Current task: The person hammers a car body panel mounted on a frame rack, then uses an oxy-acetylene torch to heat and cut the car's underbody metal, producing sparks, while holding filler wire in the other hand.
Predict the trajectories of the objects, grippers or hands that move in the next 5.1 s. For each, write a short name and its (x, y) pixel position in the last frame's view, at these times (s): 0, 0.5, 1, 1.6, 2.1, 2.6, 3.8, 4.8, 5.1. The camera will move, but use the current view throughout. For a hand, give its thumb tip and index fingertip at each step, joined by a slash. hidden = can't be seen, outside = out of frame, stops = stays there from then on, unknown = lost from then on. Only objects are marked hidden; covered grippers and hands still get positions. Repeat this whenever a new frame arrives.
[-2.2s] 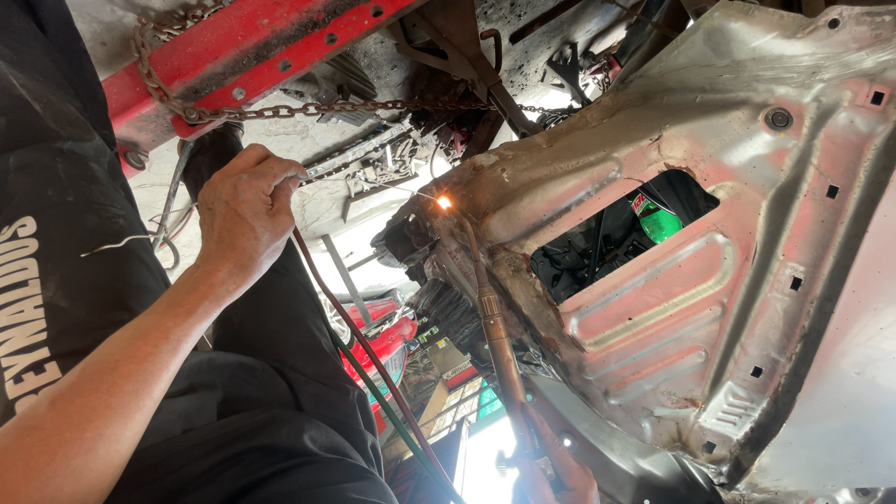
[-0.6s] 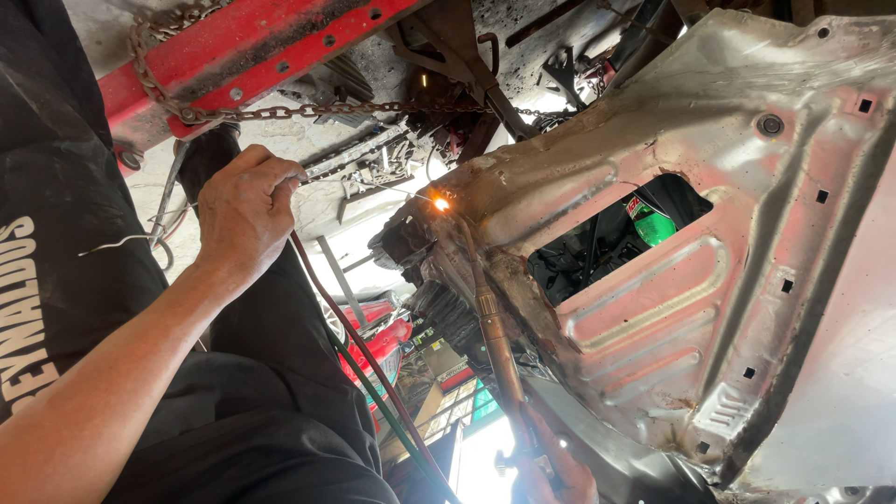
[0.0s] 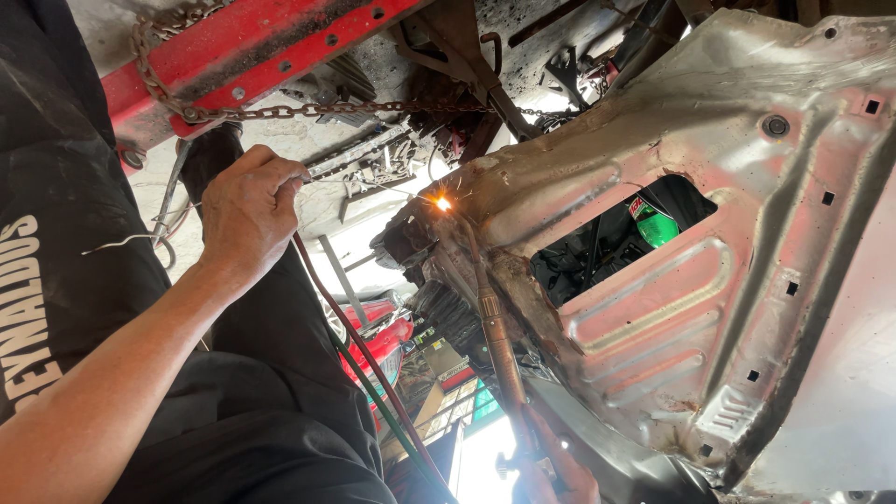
brass oxy-acetylene torch: (497, 330) (497, 331) (496, 331) (499, 329) (497, 330) (498, 330) (495, 332) (432, 337) (437, 363)
left hand: (295, 183)/(304, 177) (296, 184)/(304, 177) (298, 183)/(306, 177) (298, 183)/(309, 177) (299, 182)/(308, 176) (300, 184)/(310, 177) (304, 184)/(313, 179) outside outside
right hand: (528, 461)/(537, 417) (529, 462)/(537, 416) (529, 458)/(536, 413) (536, 455)/(536, 410) (535, 453)/(534, 408) (536, 455)/(536, 411) (530, 454)/(530, 410) (439, 461)/(465, 419) (434, 444)/(458, 411)

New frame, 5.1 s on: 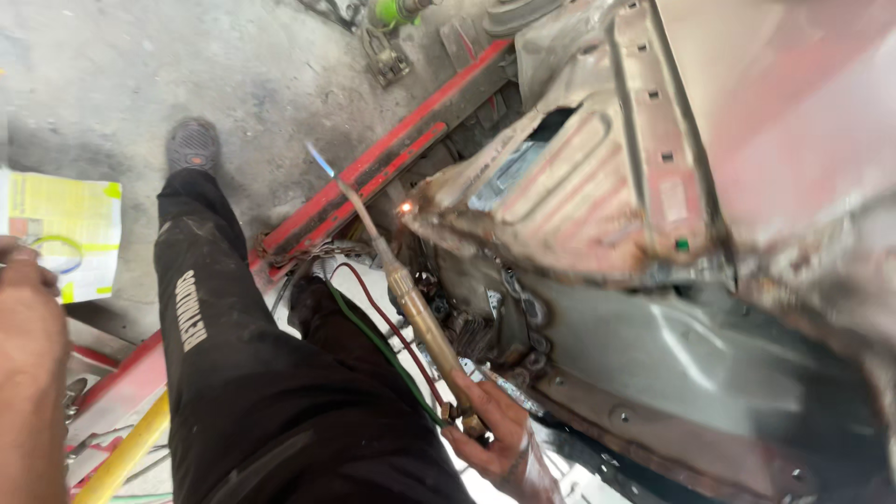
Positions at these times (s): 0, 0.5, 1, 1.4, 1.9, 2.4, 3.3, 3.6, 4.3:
brass oxy-acetylene torch: (417, 311) (454, 356) (439, 356) (448, 354) (453, 274) (477, 378) (492, 411) (558, 497) (637, 411)
thin filler wire: hidden outside hidden hidden hidden outside (214, 455) (233, 436) (438, 460)
left hand: (52, 267)/(62, 266) outside outside outside (176, 455)/(161, 442) outside/(140, 502) (217, 467)/(214, 453) (236, 438)/(240, 425) (439, 473)/(436, 465)
right hand: (448, 433)/(456, 370) (484, 441)/(490, 393) (494, 440)/(491, 392) (496, 430)/(499, 387) (476, 347)/(485, 311) (500, 441)/(515, 412) (520, 499)/(532, 458) outside outside/(624, 478)

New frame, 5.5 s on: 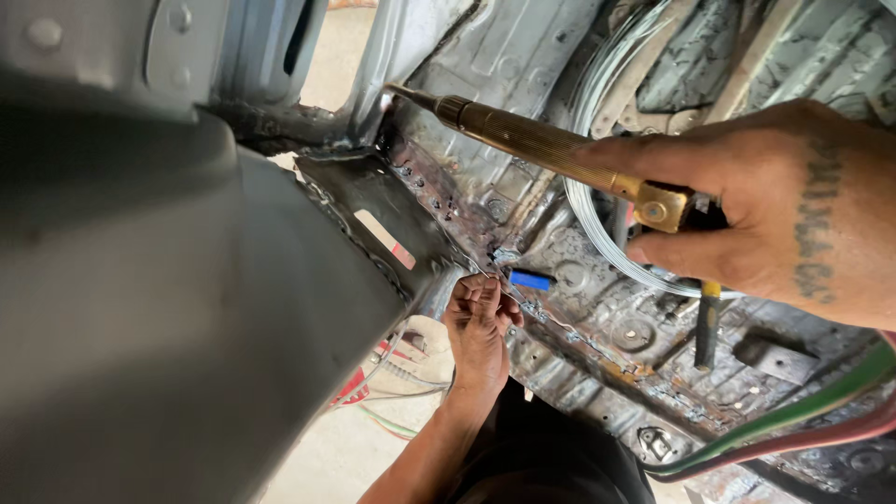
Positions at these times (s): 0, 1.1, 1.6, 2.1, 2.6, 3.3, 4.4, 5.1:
brass oxy-acetylene torch: (525, 137) (493, 147) (489, 147) stops
thin filler wire: (504, 290) (489, 256) (483, 253) stops
left hand: (492, 285)/(494, 285) (472, 248)/(480, 254) (470, 245)/(477, 250) stops
right hand: (645, 259)/(596, 167) (570, 201)/(542, 159) (560, 201)/(531, 160) (562, 199)/(532, 157) (557, 199)/(524, 157) (552, 204)/(523, 161) (549, 204)/(529, 162) (543, 192)/(534, 163)

